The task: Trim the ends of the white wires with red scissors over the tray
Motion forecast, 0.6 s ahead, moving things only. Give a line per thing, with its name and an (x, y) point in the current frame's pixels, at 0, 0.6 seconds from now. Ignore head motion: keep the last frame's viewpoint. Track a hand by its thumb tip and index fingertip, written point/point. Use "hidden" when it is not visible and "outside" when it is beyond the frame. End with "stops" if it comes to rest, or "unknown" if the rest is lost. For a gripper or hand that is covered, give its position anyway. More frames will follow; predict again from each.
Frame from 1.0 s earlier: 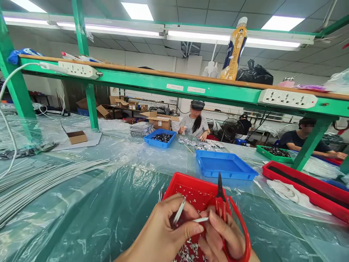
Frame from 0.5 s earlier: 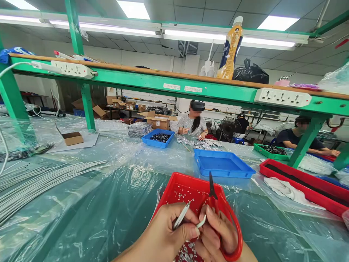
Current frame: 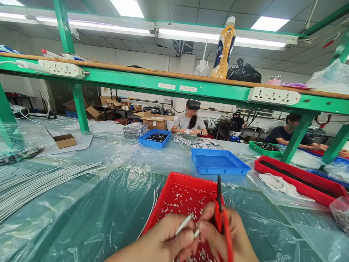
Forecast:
red-handled scissors: (220, 211) (215, 227)
small bunch of white wires: (184, 225) (180, 211)
left hand: (199, 236)/(190, 258) (196, 210)/(184, 235)
right hand: (197, 229)/(201, 235) (207, 221)/(196, 221)

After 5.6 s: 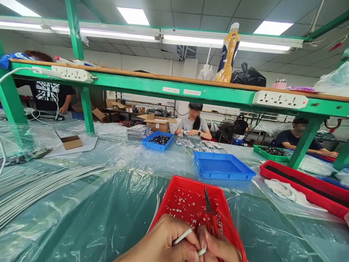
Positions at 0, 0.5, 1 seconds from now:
small bunch of white wires: (183, 237) (180, 224) (192, 250)
left hand: (202, 254)/outside (199, 236)/(199, 255) (210, 257)/outside

